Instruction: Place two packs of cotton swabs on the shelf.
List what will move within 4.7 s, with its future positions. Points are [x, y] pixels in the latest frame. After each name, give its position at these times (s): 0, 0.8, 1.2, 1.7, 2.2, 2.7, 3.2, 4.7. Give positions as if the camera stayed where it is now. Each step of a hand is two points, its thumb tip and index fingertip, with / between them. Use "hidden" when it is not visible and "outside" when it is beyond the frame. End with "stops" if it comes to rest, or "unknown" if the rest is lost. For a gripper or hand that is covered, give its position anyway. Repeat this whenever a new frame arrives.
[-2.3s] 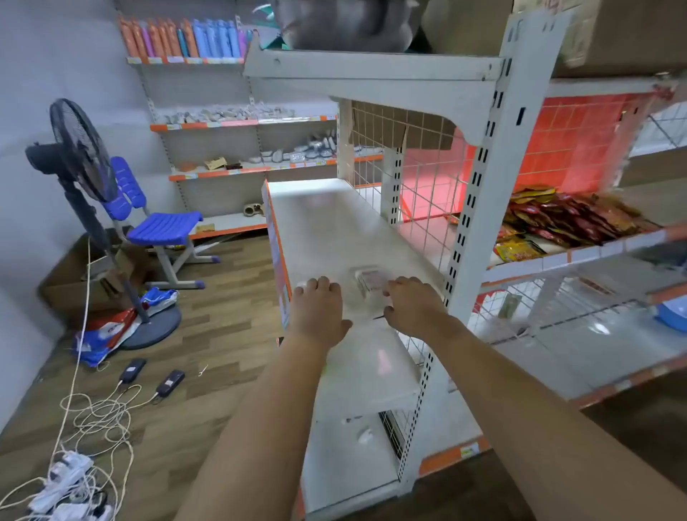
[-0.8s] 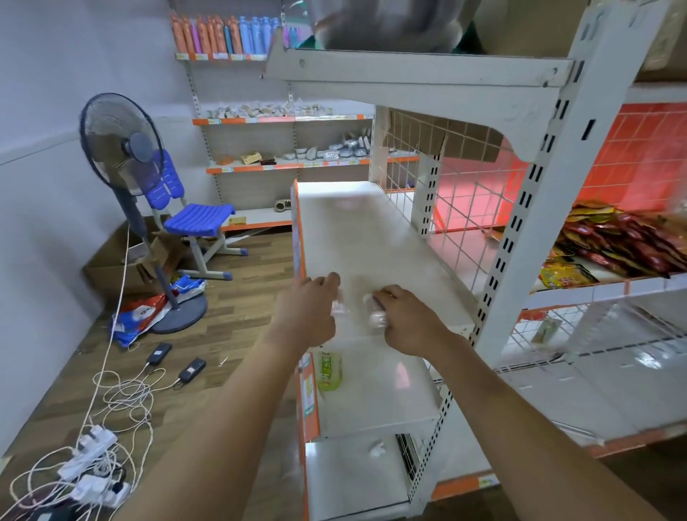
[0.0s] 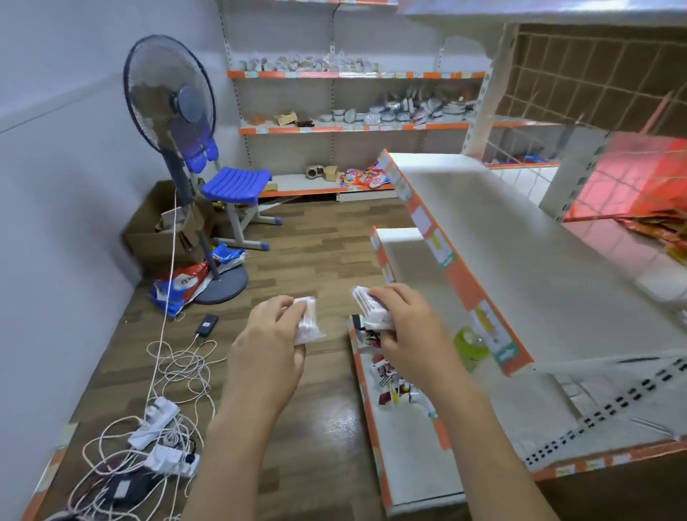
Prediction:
clear pack of cotton swabs: [308, 320] [258, 189] [248, 167] [253, 128] [284, 110] [283, 103] [283, 77] [305, 52]
clear pack of cotton swabs: [370, 307] [304, 190] [286, 169] [281, 131] [306, 111] [304, 106] [313, 85] [322, 59]
left hand: [295, 341]/[305, 299] [244, 200]/[256, 182] [239, 174]/[245, 159] [244, 132]/[252, 124] [277, 113]/[283, 106] [277, 105]/[281, 100] [279, 79]/[282, 72] [302, 52]/[304, 48]
right hand: [392, 325]/[368, 286] [317, 196]/[303, 182] [298, 172]/[285, 162] [290, 133]/[281, 124] [312, 112]/[306, 105] [310, 106]/[303, 101] [317, 85]/[312, 79] [322, 59]/[319, 52]

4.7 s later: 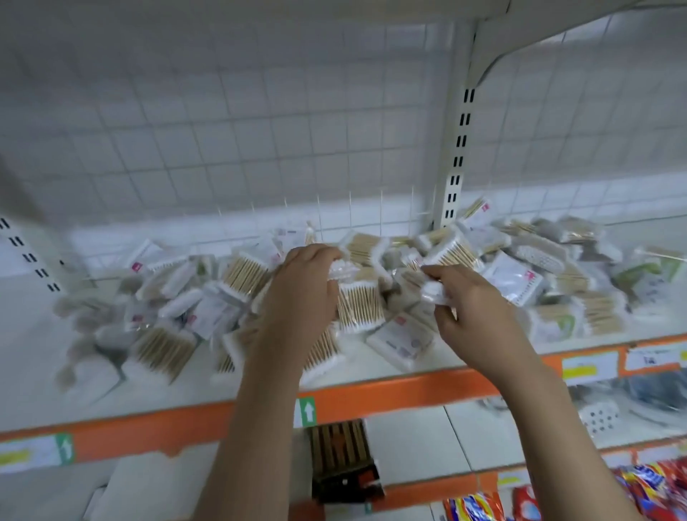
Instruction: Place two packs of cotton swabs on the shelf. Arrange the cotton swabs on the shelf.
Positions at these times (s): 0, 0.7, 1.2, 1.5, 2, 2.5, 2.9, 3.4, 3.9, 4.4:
clear pack of cotton swabs: [343, 270] [357, 279] hidden hidden hidden hidden hidden hidden hidden hidden
clear pack of cotton swabs: [434, 291] [395, 314] [404, 310] stops
clear pack of wooden cotton swabs: hidden [571, 231] [571, 231] [571, 231] [571, 231] [571, 231] [571, 231] [571, 231] [585, 230] [595, 207]
left hand: [327, 276]/[338, 248] [363, 275]/[358, 248] [424, 250]/[410, 240] [528, 269]/[509, 258] [592, 270]/[571, 262] [598, 258]/[580, 253] [681, 250]/[646, 248] [604, 238]/[592, 211] [583, 238]/[580, 216] [598, 220]/[592, 186]
right hand: [447, 308]/[423, 266] [383, 331]/[382, 284] [471, 280]/[458, 253] [590, 278]/[571, 252] [682, 278]/[664, 255] [677, 263]/[659, 241] outside outside/[671, 211] [669, 222]/[649, 199] [604, 239]/[589, 235]

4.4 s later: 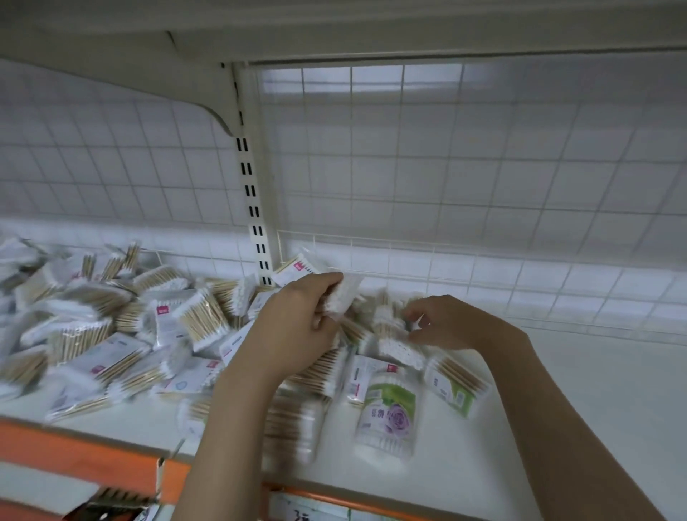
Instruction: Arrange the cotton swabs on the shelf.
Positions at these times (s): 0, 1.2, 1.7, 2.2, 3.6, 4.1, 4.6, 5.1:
clear pack of wooden cotton swabs: [339, 294] [370, 310] [521, 333] outside outside outside outside outside
clear pack of wooden cotton swabs: [413, 320] [448, 308] [632, 370] outside outside outside outside hidden
left hand: [329, 312]/[342, 268] [379, 326]/[373, 262] [505, 332]/[514, 296] outside outside outside outside outside
right hand: [403, 337]/[406, 327] [438, 324]/[442, 293] [562, 388]/[608, 313] outside outside outside outside outside

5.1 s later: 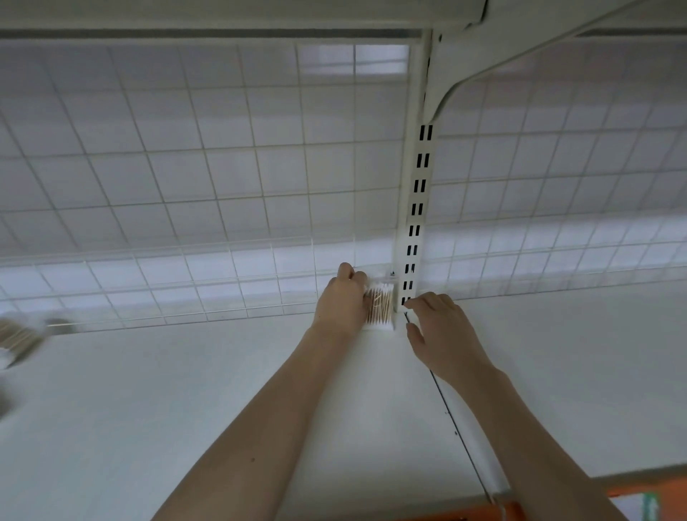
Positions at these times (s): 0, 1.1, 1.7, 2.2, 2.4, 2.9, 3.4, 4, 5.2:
clear pack of wooden cotton swabs: [378, 306] [371, 305] [366, 305] [365, 306] [365, 307] [365, 300] stops
left hand: [358, 295]/[361, 280] [353, 301]/[351, 273] [332, 313]/[320, 270] [282, 361]/[258, 322] [278, 361]/[254, 323] [188, 380]/[178, 349] outside outside outside
right hand: [410, 319]/[403, 299] [383, 324]/[388, 298] [370, 321]/[385, 289] [369, 317]/[384, 287] [370, 316]/[388, 288] [306, 336]/[318, 315] [23, 397]/[52, 369] outside outside

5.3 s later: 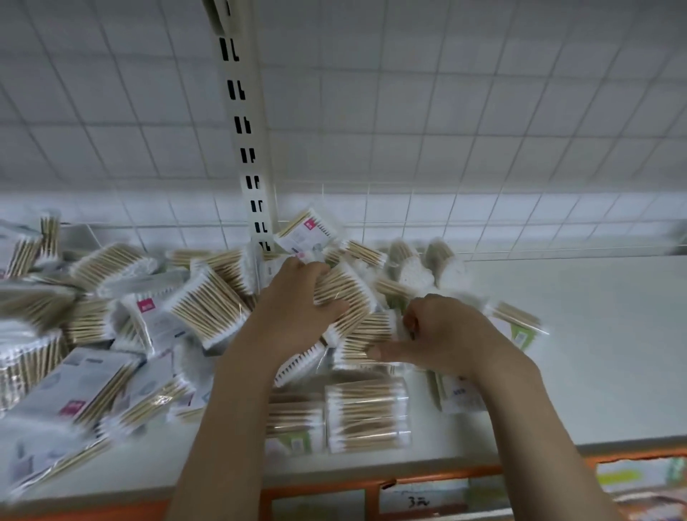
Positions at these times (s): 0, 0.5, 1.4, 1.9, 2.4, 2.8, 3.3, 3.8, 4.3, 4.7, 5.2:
clear pack of wooden cotton swabs: [346, 298] [336, 269] [560, 252] [625, 286] outside outside outside outside outside outside outside
clear pack of wooden cotton swabs: [363, 341] [368, 321] [672, 262] outside outside outside outside outside outside hidden hidden
left hand: [351, 297]/[334, 263] [335, 286]/[326, 226] [562, 267]/[572, 228] [627, 301]/[630, 261] outside outside outside outside outside outside outside
right hand: [366, 350]/[418, 341] [377, 336]/[386, 296] [650, 274]/[640, 228] outside outside outside outside outside outside outside outside

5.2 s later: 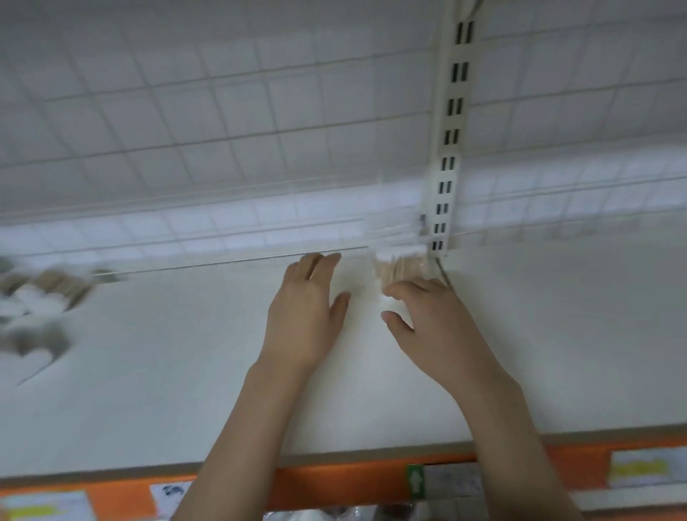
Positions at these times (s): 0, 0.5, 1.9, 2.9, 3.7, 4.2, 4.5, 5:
swab pack with pink-logo label: outside outside outside outside outside [56, 387] [87, 363] [154, 343]
swab pack with pink-logo label: hidden hidden outside outside outside [131, 424] [137, 398] [192, 362]
left hand: [344, 288]/[334, 248] [44, 385]/[47, 360] outside outside outside [61, 396]/[52, 339] [86, 370]/[82, 333] [148, 350]/[146, 312]
right hand: [385, 305]/[379, 282] [123, 366]/[125, 341] outside outside outside [218, 421]/[216, 367] [211, 401]/[214, 355] [259, 362]/[247, 319]

